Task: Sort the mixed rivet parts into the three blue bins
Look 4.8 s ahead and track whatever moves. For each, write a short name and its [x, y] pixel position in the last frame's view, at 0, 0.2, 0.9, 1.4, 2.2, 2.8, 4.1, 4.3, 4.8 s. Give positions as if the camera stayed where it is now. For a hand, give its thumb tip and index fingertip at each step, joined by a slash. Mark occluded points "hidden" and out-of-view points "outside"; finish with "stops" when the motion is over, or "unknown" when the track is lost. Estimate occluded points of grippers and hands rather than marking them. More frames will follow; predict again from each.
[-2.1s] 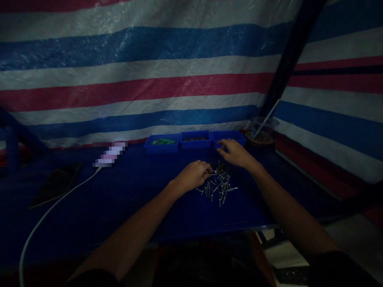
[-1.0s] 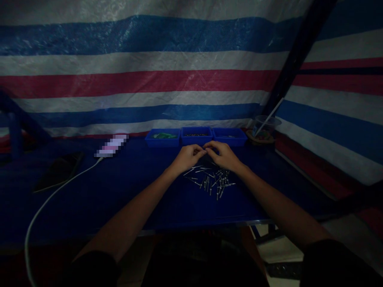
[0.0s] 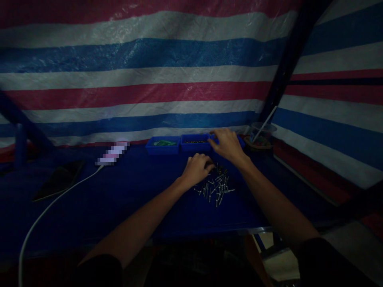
small brass rivet nut: hidden [202, 152] [199, 152] [225, 134] hidden hidden hidden hidden hidden
left hand: [213, 164]/[212, 164] [202, 153]/[204, 154] [200, 155]/[203, 155] [221, 173]/[231, 167] [201, 171]/[207, 170] [199, 158]/[200, 159] [195, 153]/[194, 146] [194, 151]/[192, 143] [190, 146]/[192, 147]
right hand: [210, 137]/[210, 133] [206, 155]/[203, 152] [201, 156]/[196, 154] [224, 136]/[223, 136] [220, 127]/[220, 123] [200, 157]/[199, 156] [198, 157]/[192, 154] [193, 158]/[193, 155] [192, 155]/[188, 155]

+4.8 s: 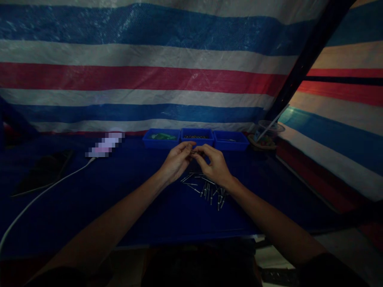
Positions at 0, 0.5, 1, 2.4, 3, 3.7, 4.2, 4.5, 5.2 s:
small brass rivet nut: [193, 151] [226, 130] hidden hidden hidden hidden hidden hidden hidden
small brass rivet nut: hidden hidden hidden hidden hidden hidden hidden [197, 153] [249, 130]
left hand: [194, 144]/[195, 145] [197, 159]/[197, 156] [195, 164]/[197, 166] [200, 163]/[201, 160] [195, 150]/[196, 146] [210, 174]/[212, 176] [208, 169]/[210, 168] [193, 151]/[194, 155] [198, 156]/[199, 157]
right hand: [195, 154]/[192, 154] [215, 131]/[219, 125] [222, 142]/[222, 135] [215, 141]/[216, 139] [202, 152]/[201, 151] [221, 141]/[222, 139] [212, 144]/[211, 143] [200, 156]/[201, 156] [226, 132]/[222, 125]

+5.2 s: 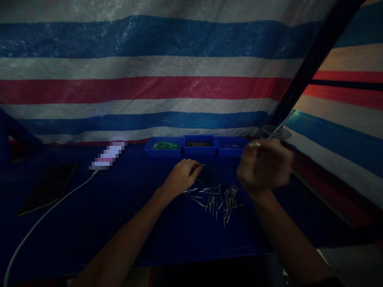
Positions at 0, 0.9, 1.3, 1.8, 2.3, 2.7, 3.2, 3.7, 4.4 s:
silver blind rivet: [202, 166] [199, 165] [236, 129] hidden hidden hidden hidden hidden hidden
silver blind rivet: [200, 181] [200, 181] [200, 181] [199, 168] [245, 126] hidden hidden hidden hidden
silver blind rivet: hidden [189, 190] [189, 190] [189, 190] [188, 189] [193, 179] [201, 165] [228, 146] hidden
silver blind rivet: hidden hidden hidden hidden hidden hidden [196, 175] [195, 176] [248, 130]
left hand: [202, 168]/[202, 168] [197, 168]/[195, 165] [198, 173]/[200, 170] [196, 167]/[195, 172] [194, 187]/[193, 184] [196, 179]/[195, 180] [198, 162]/[197, 158] [189, 174]/[190, 177] [207, 177]/[206, 178]
right hand: [230, 147]/[226, 139] [205, 166]/[204, 165] [239, 136]/[239, 135] [202, 172]/[201, 172] [247, 135]/[248, 130] [202, 166]/[202, 160] [204, 167]/[204, 167] [226, 150]/[227, 146] [248, 138]/[244, 138]

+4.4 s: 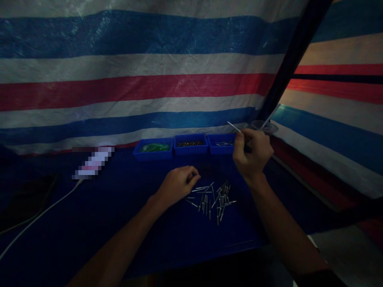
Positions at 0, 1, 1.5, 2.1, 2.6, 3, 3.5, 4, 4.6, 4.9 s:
silver blind rivet: hidden [194, 187] [194, 178] hidden hidden hidden hidden hidden hidden hidden
silver blind rivet: hidden [204, 192] [204, 192] [204, 192] [194, 168] [228, 143] hidden hidden hidden hidden
silver blind rivet: [190, 198] [190, 198] [190, 198] [190, 198] [190, 198] [189, 198] [191, 167] hidden hidden hidden
silver blind rivet: [193, 204] [193, 204] [193, 204] [193, 204] [193, 204] [193, 204] [193, 204] [180, 194] [187, 163] [191, 167]
left hand: [198, 176]/[197, 178] [193, 170]/[193, 169] [186, 178]/[187, 182] [202, 193]/[202, 192] [191, 167]/[191, 170] [181, 196]/[183, 198] [188, 168]/[189, 170] [174, 195]/[173, 198] [184, 161]/[181, 160] [189, 162]/[187, 160]
right hand: [236, 135]/[232, 135] [208, 155]/[208, 156] [203, 160]/[204, 154] [232, 139]/[237, 134] [197, 167]/[198, 169] [226, 146]/[230, 138] [194, 168]/[193, 168] [236, 140]/[241, 139] [190, 172]/[190, 174] [196, 167]/[194, 168]

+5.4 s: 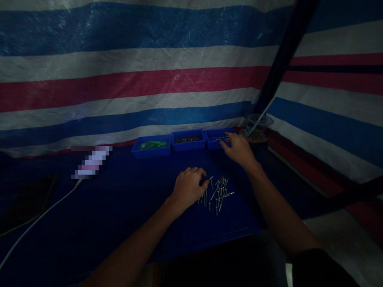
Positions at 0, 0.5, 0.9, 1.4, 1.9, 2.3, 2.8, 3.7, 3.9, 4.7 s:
silver blind rivet: [209, 179] [197, 165] [226, 123] hidden hidden hidden hidden hidden hidden hidden
silver blind rivet: [200, 197] [200, 197] [197, 186] [194, 173] [220, 132] hidden hidden hidden hidden hidden
silver blind rivet: hidden hidden hidden [203, 197] [203, 197] [200, 189] [200, 158] hidden hidden hidden
silver blind rivet: hidden hidden hidden hidden hidden [203, 199] [203, 199] [197, 167] [195, 169] hidden
left hand: [208, 182]/[205, 180] [194, 166]/[195, 169] [204, 196]/[198, 190] [190, 177]/[190, 178] [201, 178]/[195, 174] [192, 188]/[193, 192] [194, 166]/[195, 170] [197, 171]/[195, 163] [197, 166]/[191, 156] [184, 178]/[188, 176]
right hand: [221, 143]/[223, 134] [201, 164]/[200, 164] [230, 128]/[229, 125] [198, 170]/[197, 167] [225, 135]/[221, 137] [218, 143]/[218, 140] [204, 156]/[204, 157] [199, 166]/[195, 161] [196, 172]/[194, 170] [206, 155]/[203, 150]

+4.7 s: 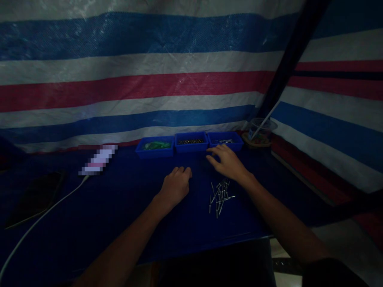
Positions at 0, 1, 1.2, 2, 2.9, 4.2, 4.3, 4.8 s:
silver blind rivet: hidden [210, 186] [196, 168] [229, 141] hidden hidden hidden hidden
silver blind rivet: hidden hidden hidden [214, 179] [231, 137] hidden hidden hidden
silver blind rivet: hidden hidden hidden hidden hidden [203, 161] [203, 160] [232, 126]
left hand: [185, 179]/[190, 177] [205, 184]/[204, 185] [193, 167]/[193, 172] [214, 178]/[213, 180] [201, 161]/[204, 169] [200, 162]/[200, 164] [199, 160]/[198, 166] [214, 175]/[212, 179]
right hand: [207, 157]/[205, 152] [219, 150]/[218, 148] [201, 167]/[202, 164] [228, 143]/[230, 139] [238, 140]/[235, 138] [208, 161]/[203, 161] [207, 164]/[203, 162] [231, 134]/[230, 127]

